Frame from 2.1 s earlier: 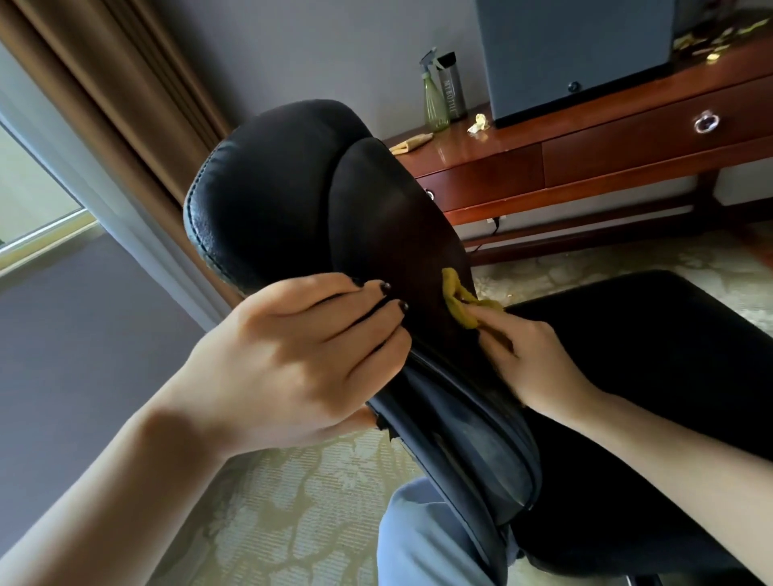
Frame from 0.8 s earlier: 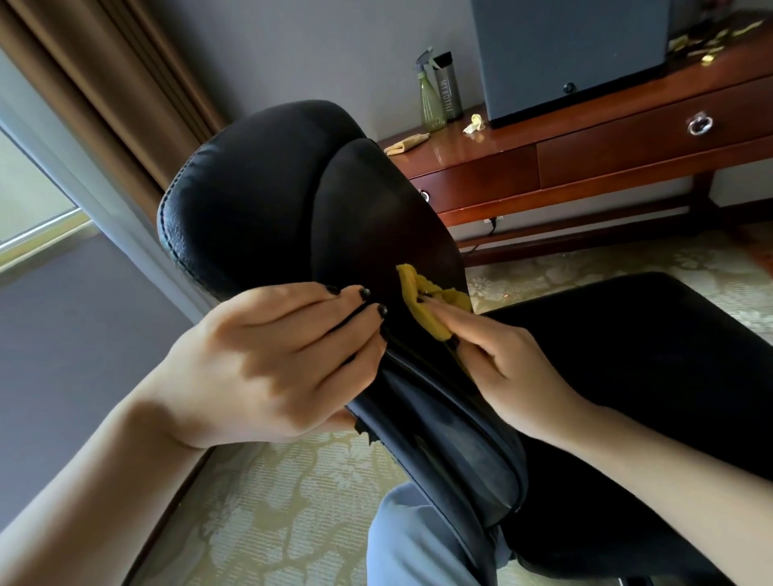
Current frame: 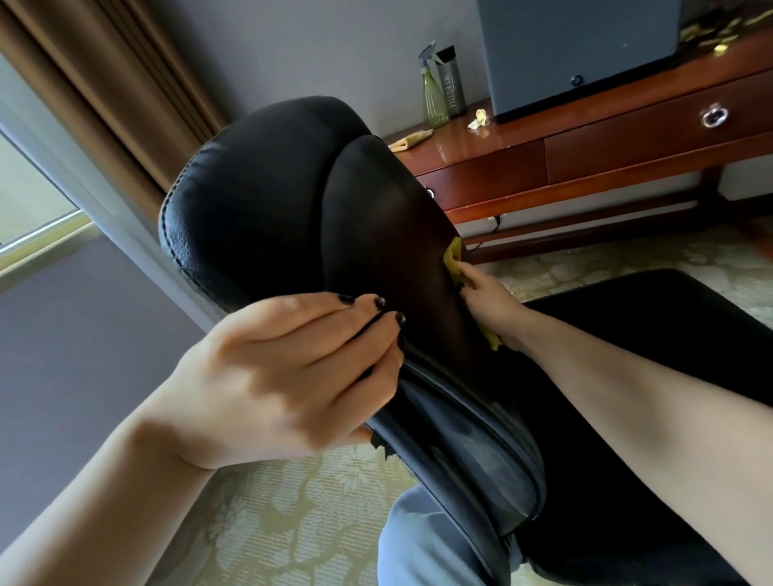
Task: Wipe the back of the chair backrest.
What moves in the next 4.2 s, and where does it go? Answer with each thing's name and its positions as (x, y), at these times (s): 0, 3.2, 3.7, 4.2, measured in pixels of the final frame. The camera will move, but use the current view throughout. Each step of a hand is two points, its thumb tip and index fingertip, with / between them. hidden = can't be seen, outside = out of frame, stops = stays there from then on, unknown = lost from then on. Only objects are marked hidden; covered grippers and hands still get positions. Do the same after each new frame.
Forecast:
yellow cleaning cloth: (457, 266) (484, 368) (404, 334) (458, 381)
left hand: (387, 361)/(385, 299) (357, 428)/(367, 378) unknown
right hand: (464, 287)/(441, 259) (521, 395)/(478, 352) (432, 374)/(389, 352) (473, 408)/(439, 392)

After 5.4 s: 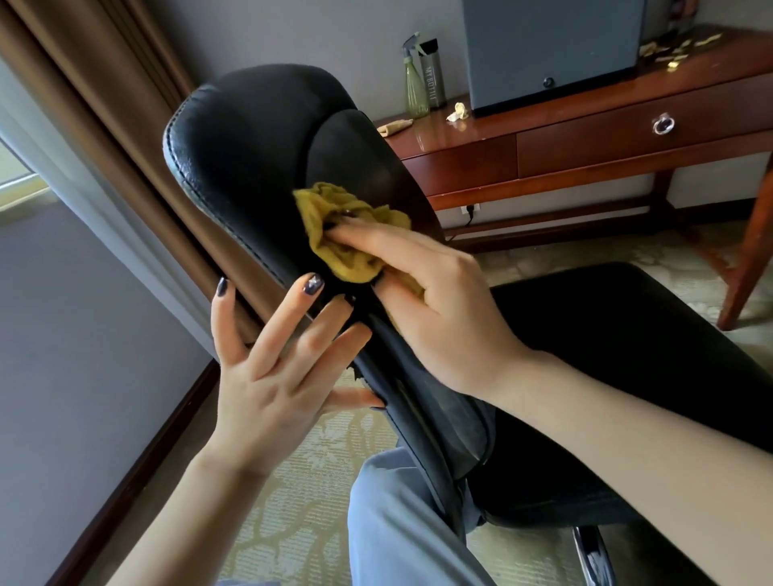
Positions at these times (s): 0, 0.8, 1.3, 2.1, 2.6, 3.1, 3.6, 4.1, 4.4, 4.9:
yellow cleaning cloth: (348, 232) (457, 358) (503, 405) (396, 392) (428, 439) (493, 511) (403, 329) (449, 399) (466, 433) (458, 394)
left hand: (388, 365)/(349, 305) (387, 370)/(351, 309) (386, 373)/(349, 307) (343, 364)/(364, 310) (360, 371)/(365, 309) (374, 361)/(367, 307) (385, 359)/(352, 307) (381, 357)/(351, 316) (377, 362)/(354, 316) (375, 364)/(354, 315)
right hand: (386, 270)/(339, 229) (464, 386)/(446, 357) (500, 413)/(481, 386) (415, 421)/(392, 369) (436, 457)/(413, 418) (485, 494)/(454, 479) (415, 360)/(388, 330) (451, 414)/(439, 421) (476, 451)/(461, 453) (481, 389)/(469, 363)

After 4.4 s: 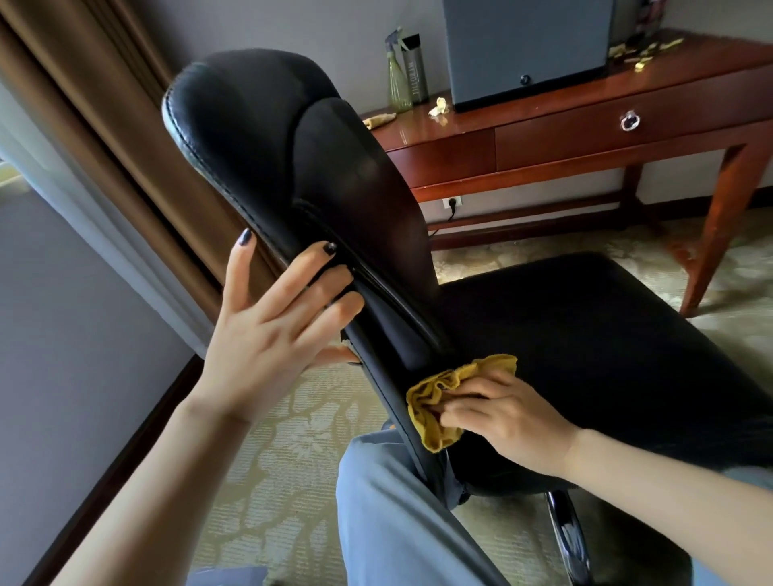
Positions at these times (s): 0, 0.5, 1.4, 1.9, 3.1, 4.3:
yellow cleaning cloth: (444, 399) (435, 350) (409, 413) (452, 489) (415, 438) (461, 327)
left hand: (361, 326)/(340, 283) (360, 328)/(339, 281) (364, 325)/(337, 282) (347, 338)/(340, 280) (355, 321)/(356, 256) (388, 330)/(413, 306)
right hand: (454, 415)/(440, 417) (456, 346)/(444, 321) (415, 438)/(407, 403) (460, 484)/(448, 484) (437, 454)/(407, 430) (455, 341)/(439, 299)

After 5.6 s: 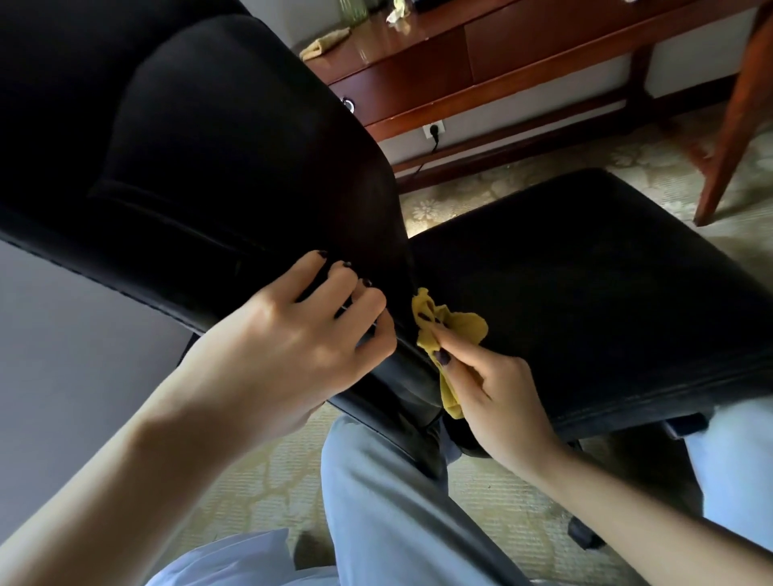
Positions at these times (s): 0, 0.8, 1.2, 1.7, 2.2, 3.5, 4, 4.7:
yellow cleaning cloth: (444, 338) (413, 259) (451, 351) (412, 287) (353, 176) (464, 407) (409, 329) (428, 357)
left hand: (329, 328)/(356, 301) (334, 330)/(360, 306) (323, 342)/(359, 310) (325, 336)/(352, 311) (333, 327)/(360, 312) (309, 345)/(344, 323) (310, 354)/(341, 338) (281, 346)/(302, 365)
right hand: (443, 357)/(422, 323) (416, 263)/(395, 249) (447, 327)/(419, 320) (407, 304)/(382, 268) (368, 189)/(348, 168) (455, 376)/(435, 359) (415, 370)/(386, 336) (434, 384)/(407, 372)

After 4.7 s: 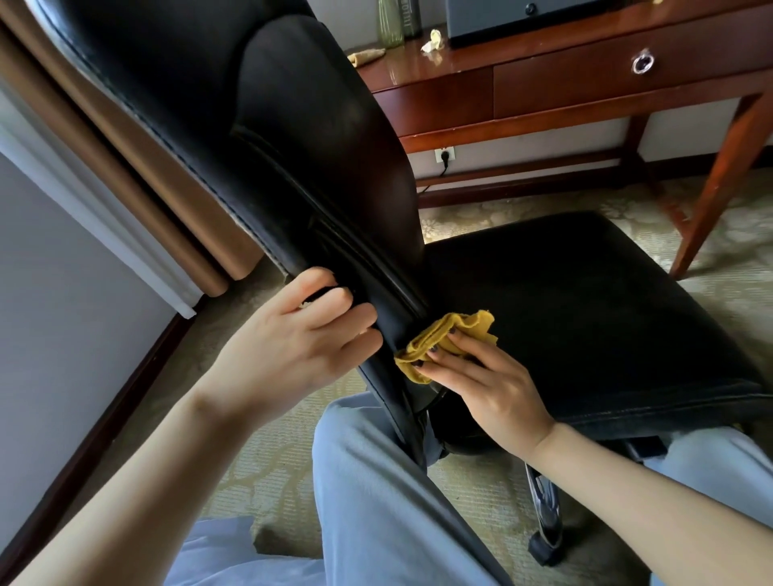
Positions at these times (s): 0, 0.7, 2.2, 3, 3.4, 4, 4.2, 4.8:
yellow cleaning cloth: (442, 341) (464, 374) (445, 364) (445, 368) (462, 389) (408, 304) (425, 328) (459, 378)
right hand: (444, 366)/(422, 351) (486, 404)/(452, 382) (467, 378)/(441, 380) (447, 385)/(442, 392) (465, 412)/(455, 423) (410, 314)/(391, 309) (422, 341)/(416, 343) (462, 391)/(449, 397)

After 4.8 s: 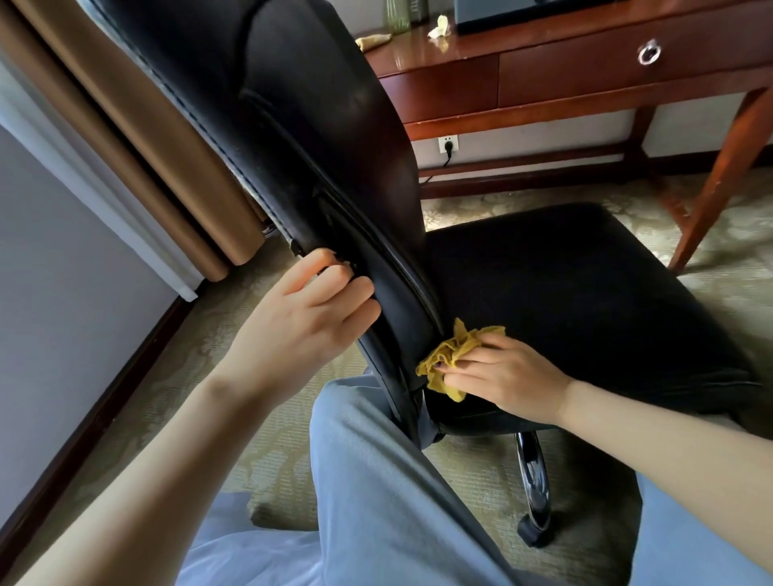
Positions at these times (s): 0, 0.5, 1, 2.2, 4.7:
yellow cleaning cloth: (454, 355) (419, 334) (415, 323) (451, 358) hidden
left hand: (332, 275)/(341, 298) (334, 271)/(339, 299) (339, 271)/(341, 297) (337, 271)/(341, 298) (343, 308)/(343, 300)
right hand: (457, 368)/(444, 374) (429, 337)/(409, 331) (397, 337)/(394, 337) (457, 374)/(459, 386) unknown

